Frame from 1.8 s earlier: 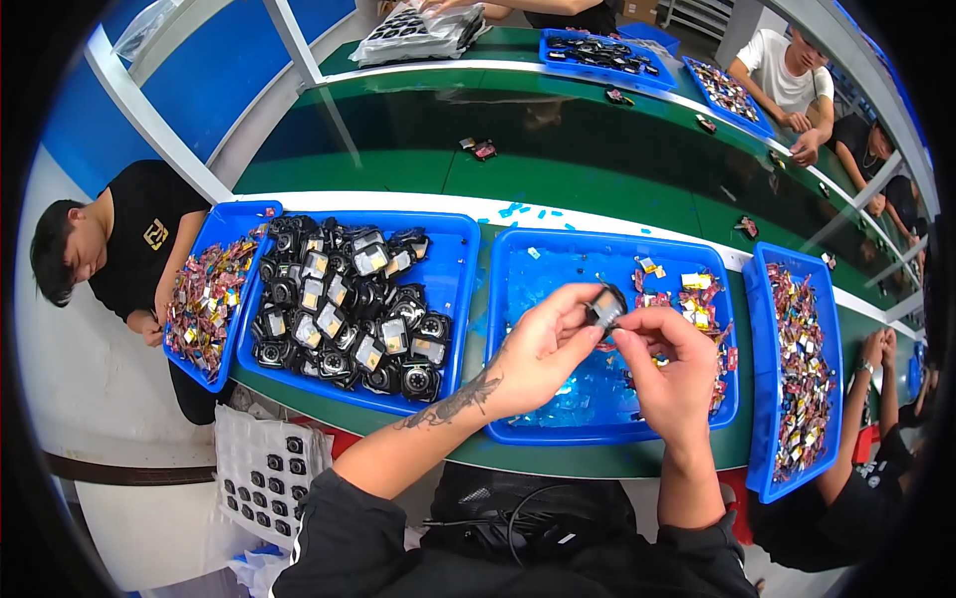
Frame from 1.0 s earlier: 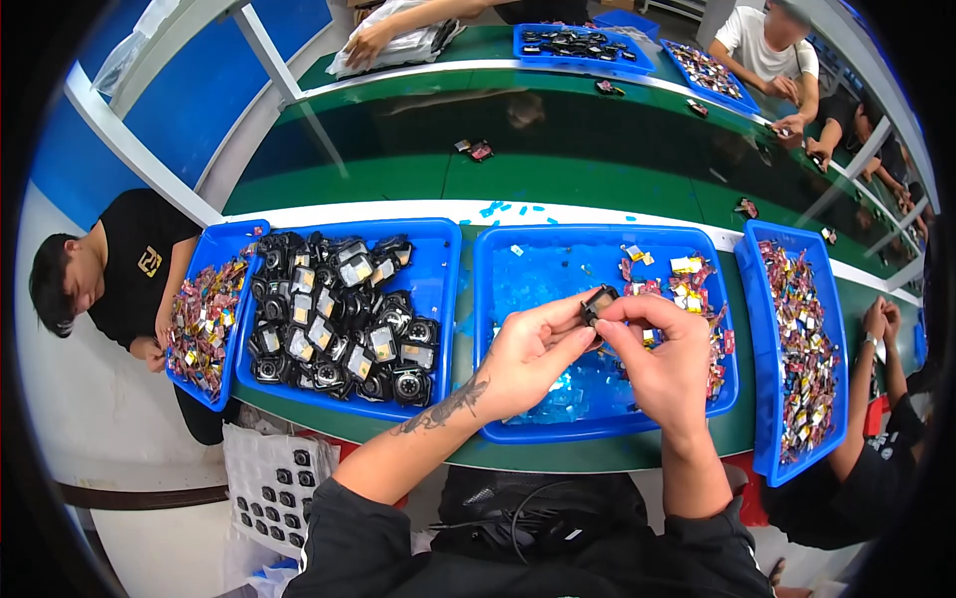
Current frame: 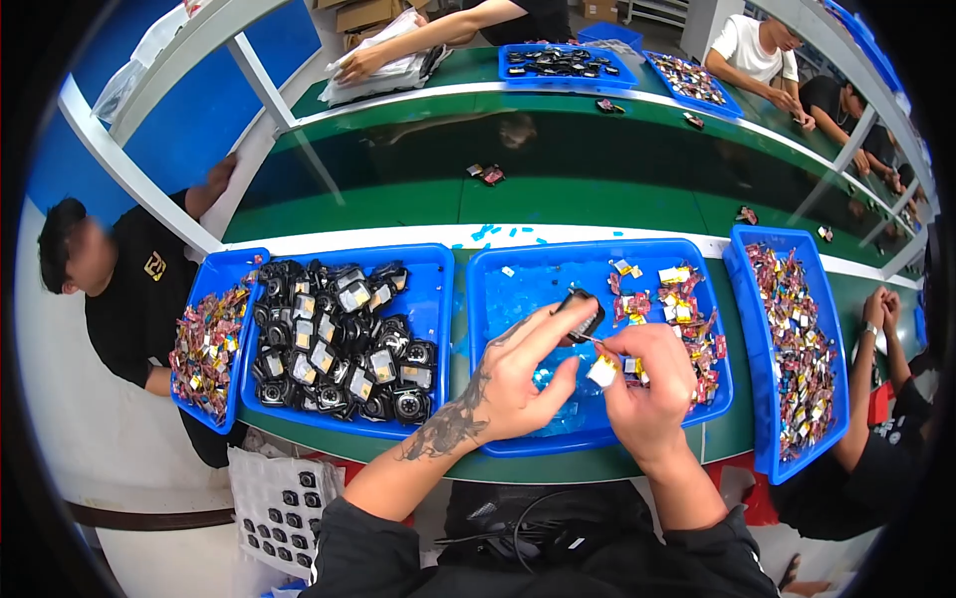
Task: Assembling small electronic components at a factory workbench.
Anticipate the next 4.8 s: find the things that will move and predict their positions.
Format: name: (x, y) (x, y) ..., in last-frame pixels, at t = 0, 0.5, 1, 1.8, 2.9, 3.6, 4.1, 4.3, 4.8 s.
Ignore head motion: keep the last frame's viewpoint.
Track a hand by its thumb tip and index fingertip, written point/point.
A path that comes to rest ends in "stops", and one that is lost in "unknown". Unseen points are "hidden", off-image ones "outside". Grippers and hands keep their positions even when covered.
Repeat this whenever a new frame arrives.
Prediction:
black smartwatch case: (580, 314) (570, 363) (589, 326) (575, 342) (545, 306) (551, 312) (578, 332) (573, 332) (557, 318)
red circuit board with battery: (605, 360) (587, 386) (604, 349) hidden hidden hidden hidden hidden hidden
red circuit board with battery: hidden hidden hidden hidden hidden (672, 287) (622, 371) (612, 355) (586, 335)
left hand: (565, 348)/(588, 309) (563, 377)/(577, 362) (573, 366)/(593, 318) (564, 351)/(564, 317) (525, 299)/(547, 283) (569, 328)/(579, 300) (601, 382)/(602, 358) (597, 373)/(597, 355) (585, 338)/(589, 333)
right hand: (605, 348)/(615, 340) (601, 367)/(600, 355) (582, 360)/(598, 306) (616, 365)/(617, 348) (696, 277)/(693, 264) (670, 297)/(670, 289) (614, 361)/(617, 338) (606, 355)/(617, 344) (630, 345)/(627, 311)

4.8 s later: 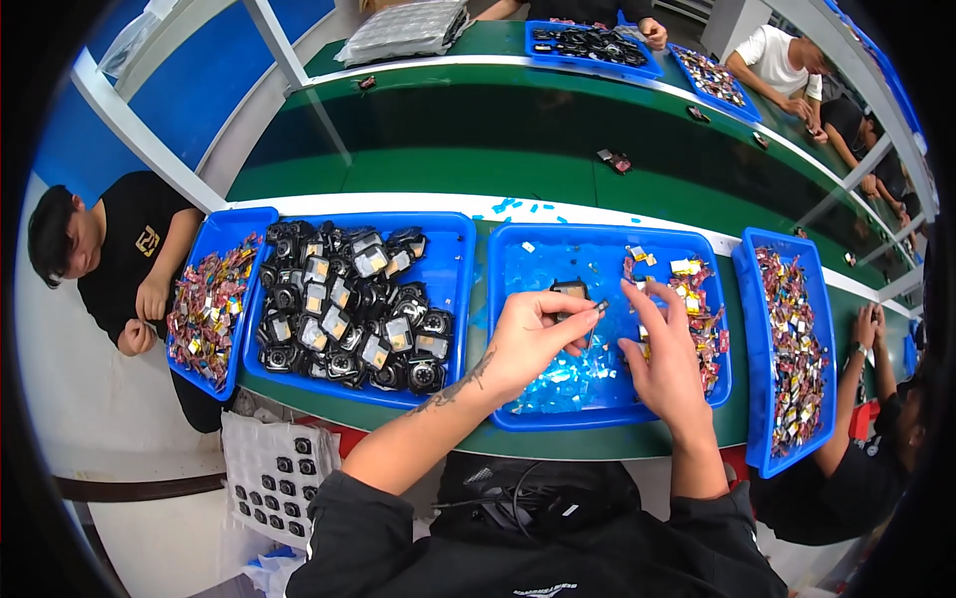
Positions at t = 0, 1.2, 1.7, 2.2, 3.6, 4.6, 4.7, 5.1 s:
black smartwatch case: (568, 296) (610, 302) (612, 311) (612, 317) (602, 331) (631, 187) (632, 185) (639, 192)
red circuit board with battery: (595, 315) (599, 353) (599, 348) (598, 355) (611, 339) (623, 187) (624, 183) (637, 189)
left hand: (594, 318)/(597, 313) (593, 322)/(607, 286) (597, 334)/(612, 301) (599, 341)/(616, 304) (603, 354)/(610, 333) (450, 260)/(445, 241) (406, 264)/(402, 242) (393, 272)/(380, 256)
right hand: (636, 329)/(635, 296) (610, 324)/(613, 309) (615, 330)/(618, 319) (612, 333)/(622, 332) (626, 358)/(636, 343) (629, 196)/(639, 175) (626, 191)/(642, 174) (643, 232)/(648, 228)

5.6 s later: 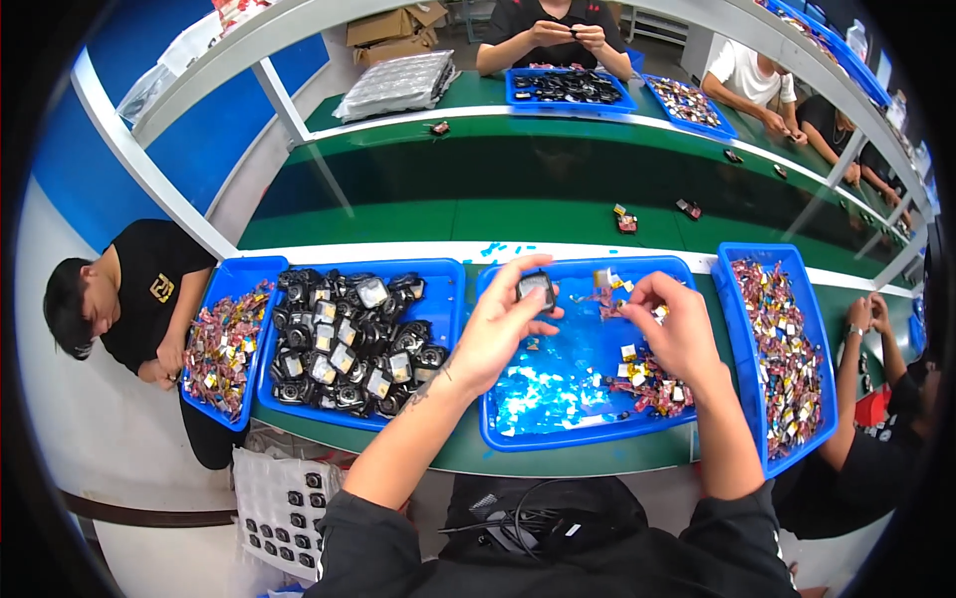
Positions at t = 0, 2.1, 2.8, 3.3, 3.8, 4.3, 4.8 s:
black smartwatch case: (535, 290) (520, 343) (581, 324) (583, 327) (583, 327) (580, 327) (572, 321)
red circuit board with battery: (606, 296) (570, 365) (586, 363) (582, 369) (578, 368) (577, 371) (570, 360)
left hand: (551, 295)/(556, 272) (547, 333)/(546, 305) (568, 347)/(577, 311) (567, 351)/(580, 316) (566, 349)/(580, 316) (566, 348)/(577, 315) (556, 342)/(571, 320)
right hand: (627, 309)/(640, 305) (594, 366)/(589, 344) (587, 344)/(592, 335) (583, 343)/(591, 340) (589, 343)/(592, 341) (586, 344)/(596, 343) (585, 360)/(599, 333)

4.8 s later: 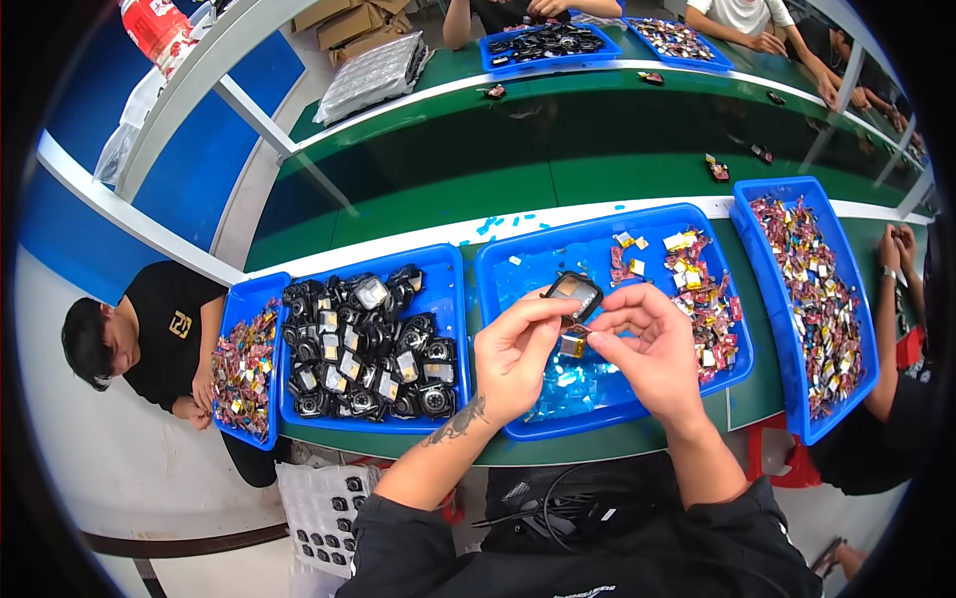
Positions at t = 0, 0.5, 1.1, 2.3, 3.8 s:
black smartwatch case: (574, 296) (590, 339) (601, 332) (524, 327) (531, 300)
red circuit board with battery: (577, 339) (607, 354) (612, 355) (545, 116) hidden
left hand: (559, 322)/(571, 295) (583, 355)/(587, 339) (597, 351)/(601, 342) (574, 316)/(506, 260) (555, 312)/(521, 268)
right hand: (595, 336)/(607, 304) (617, 339)/(614, 335) (618, 345)/(624, 333) (552, 97)/(549, 42) (532, 316)/(534, 299)

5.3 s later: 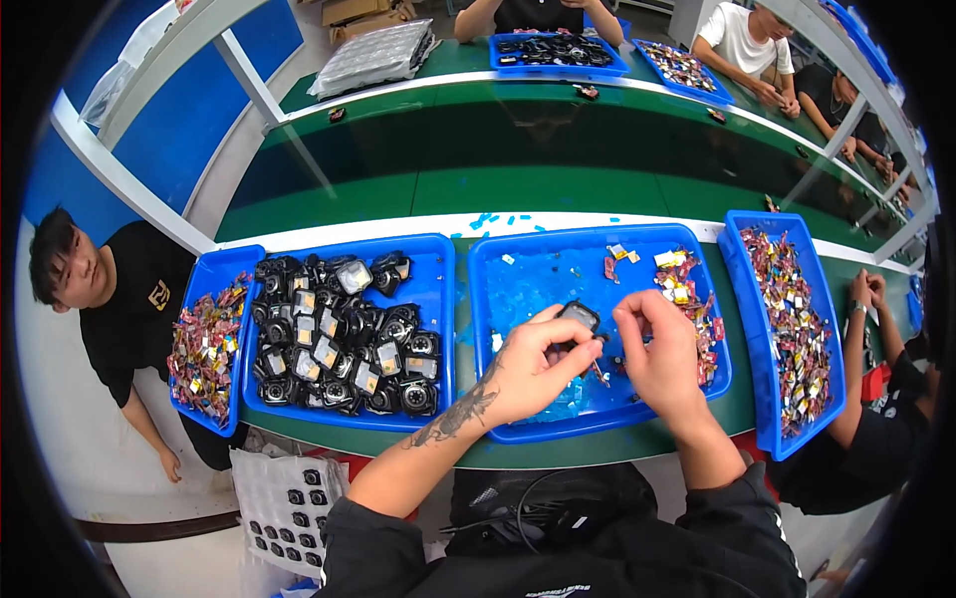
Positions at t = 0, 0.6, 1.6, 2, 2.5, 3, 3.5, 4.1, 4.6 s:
black smartwatch case: (577, 318) (552, 309) (530, 309) (552, 334) (554, 316) (568, 294) (586, 305) (589, 310) (572, 314)
red circuit board with battery: (600, 368) (616, 339) (575, 359) (567, 343) (560, 359) (595, 345) (592, 349) (587, 357) (596, 348)
left hand: (590, 353)/(587, 352) (558, 318)/(562, 296) (538, 296)/(533, 276) (558, 308)/(558, 298) (564, 313)/(557, 288) (564, 303)/(569, 273) (578, 333)/(585, 293) (575, 330)/(585, 293) (574, 344)/(600, 323)
right hand: (614, 325)/(615, 318) (636, 315)/(632, 308) (578, 349)/(575, 338) (582, 328)/(577, 322) (571, 341)/(565, 329) (602, 317)/(595, 298) (592, 325)/(597, 317) (590, 323)/(613, 322) (610, 344)/(607, 331)

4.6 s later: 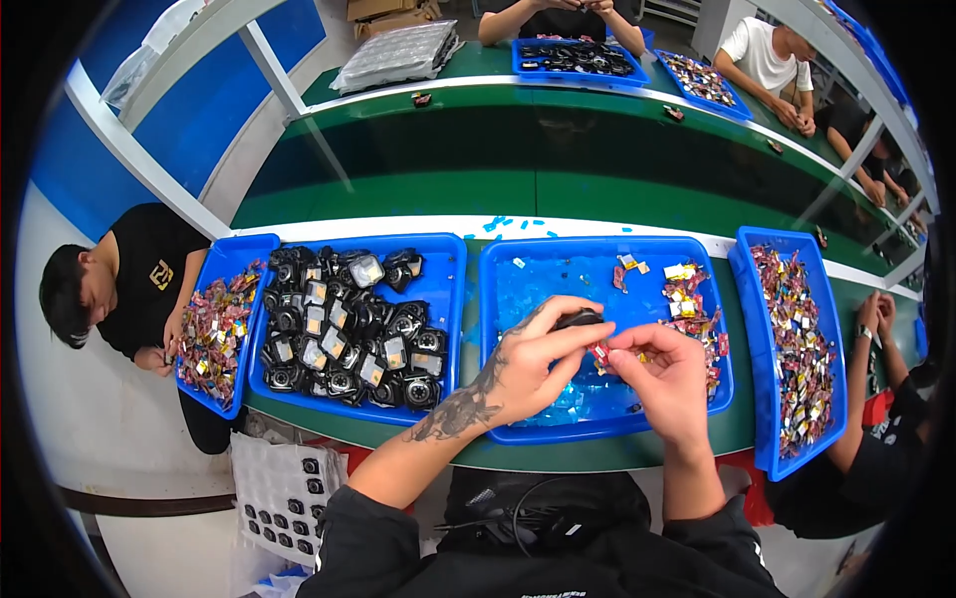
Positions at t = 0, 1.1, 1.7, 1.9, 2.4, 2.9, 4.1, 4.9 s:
black smartwatch case: (580, 320) (584, 335) (576, 318) (575, 322) (578, 328) (560, 319) (600, 316) (605, 331)
red circuit board with battery: (602, 356) (611, 362) (609, 363) (623, 356) (624, 359) (624, 357) (599, 364) (595, 375)
left hand: (580, 351)/(607, 331) (597, 359)/(609, 314) (588, 344)/(598, 332) (590, 348)/(600, 331) (584, 343)/(590, 294) (555, 307)/(565, 290) (582, 338)/(590, 297) (587, 349)/(601, 309)
right hand: (616, 353)/(614, 339) (625, 359)/(639, 327) (626, 371)/(637, 338) (605, 354)/(614, 327) (609, 348)/(607, 333) (637, 340)/(637, 328) (605, 337)/(609, 329) (602, 337)/(638, 333)

